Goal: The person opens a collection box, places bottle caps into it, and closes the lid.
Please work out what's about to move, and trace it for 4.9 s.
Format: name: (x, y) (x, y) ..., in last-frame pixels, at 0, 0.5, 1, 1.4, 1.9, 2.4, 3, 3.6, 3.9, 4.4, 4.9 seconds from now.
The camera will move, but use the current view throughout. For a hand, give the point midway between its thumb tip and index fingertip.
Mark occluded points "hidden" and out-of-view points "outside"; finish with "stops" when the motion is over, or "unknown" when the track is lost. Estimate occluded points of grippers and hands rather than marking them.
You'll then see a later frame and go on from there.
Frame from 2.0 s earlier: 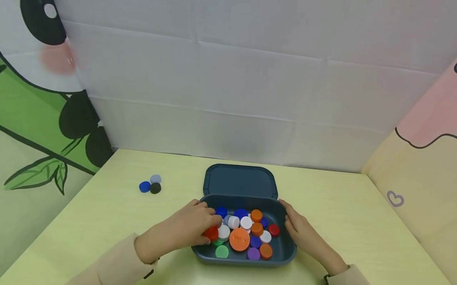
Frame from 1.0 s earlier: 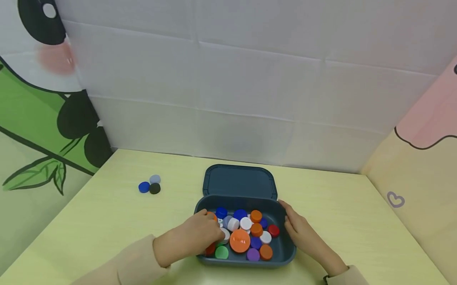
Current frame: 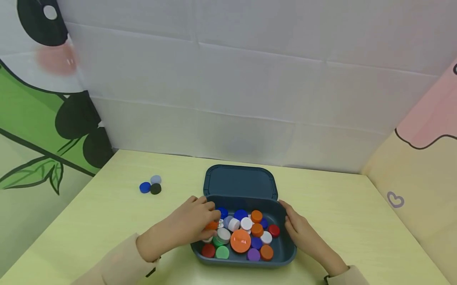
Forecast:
black bottle cap: (156, 188) (156, 188) (156, 188) (156, 187) (155, 189) (159, 187) (184, 187) (223, 211) (231, 228) (232, 241) (232, 241)
left hand: (210, 228) (189, 193) (164, 186) (153, 187) (151, 188) (155, 186) (181, 188) (219, 211) (228, 228) (228, 242) (228, 243)

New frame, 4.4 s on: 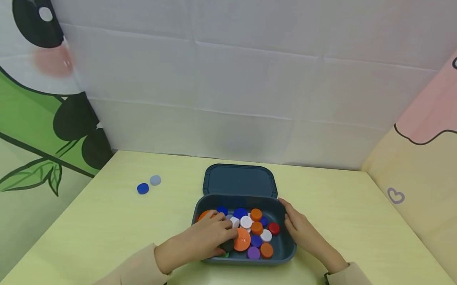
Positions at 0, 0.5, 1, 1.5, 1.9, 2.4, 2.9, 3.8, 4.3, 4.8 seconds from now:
dark blue bottle cap: (143, 188) (143, 188) (143, 188) (143, 188) (143, 188) (143, 188) (143, 188) (147, 185) (169, 180) (199, 200)
left hand: (224, 247) (223, 248) (220, 243) (202, 204) (174, 185) (144, 185) (139, 187) (143, 185) (165, 182) (194, 202)

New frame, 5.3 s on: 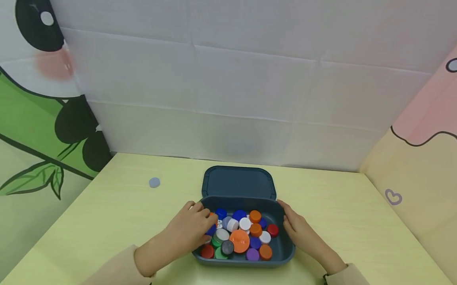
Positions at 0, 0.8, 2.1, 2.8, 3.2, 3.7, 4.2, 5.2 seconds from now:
dark blue bottle cap: (211, 230) (209, 241) (207, 244) stops
translucent pale blue bottle cap: (154, 183) (154, 183) (154, 183) (154, 183) (154, 183) (151, 186) (152, 187) (201, 186)
left hand: (206, 230) (205, 243) (204, 214) (161, 187) (147, 183) (145, 184) (146, 185) (196, 187)

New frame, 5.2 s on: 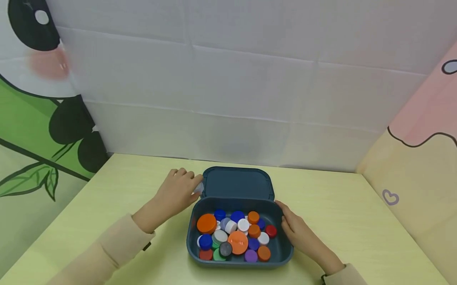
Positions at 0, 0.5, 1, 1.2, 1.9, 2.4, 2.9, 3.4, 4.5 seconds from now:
translucent pale blue bottle cap: (199, 188) (223, 211) (224, 223) (223, 225) (217, 230) stops
left hand: (194, 189) (219, 213) (220, 223) (220, 224) (217, 220) (204, 190) (194, 181) stops

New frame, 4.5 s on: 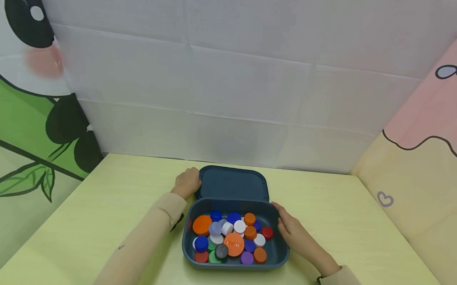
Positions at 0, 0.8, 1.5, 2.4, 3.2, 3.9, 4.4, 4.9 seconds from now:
dark blue box lid: (232, 185) (231, 183) (233, 177) (232, 174) (235, 171) (235, 172) (237, 178) (238, 186)
left hand: (190, 179) (187, 178) (189, 174) (188, 166) (188, 163) (186, 164) (186, 170) (185, 182)
right hand: (267, 210) (268, 208) (268, 206) (265, 214) (271, 177) (270, 178) (273, 183) (273, 194)

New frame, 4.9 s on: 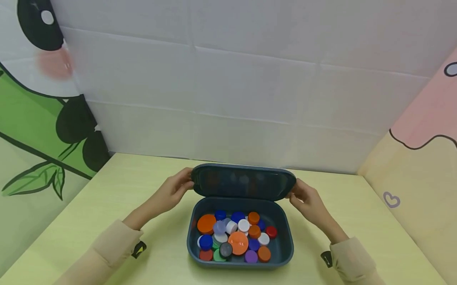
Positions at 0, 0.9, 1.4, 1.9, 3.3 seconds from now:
dark blue box lid: (243, 182) (240, 220) (239, 227) (240, 227) hidden
left hand: (192, 179) (189, 216) (185, 223) (196, 212) unknown
right hand: (279, 189) (278, 219) (279, 224) (268, 210) unknown

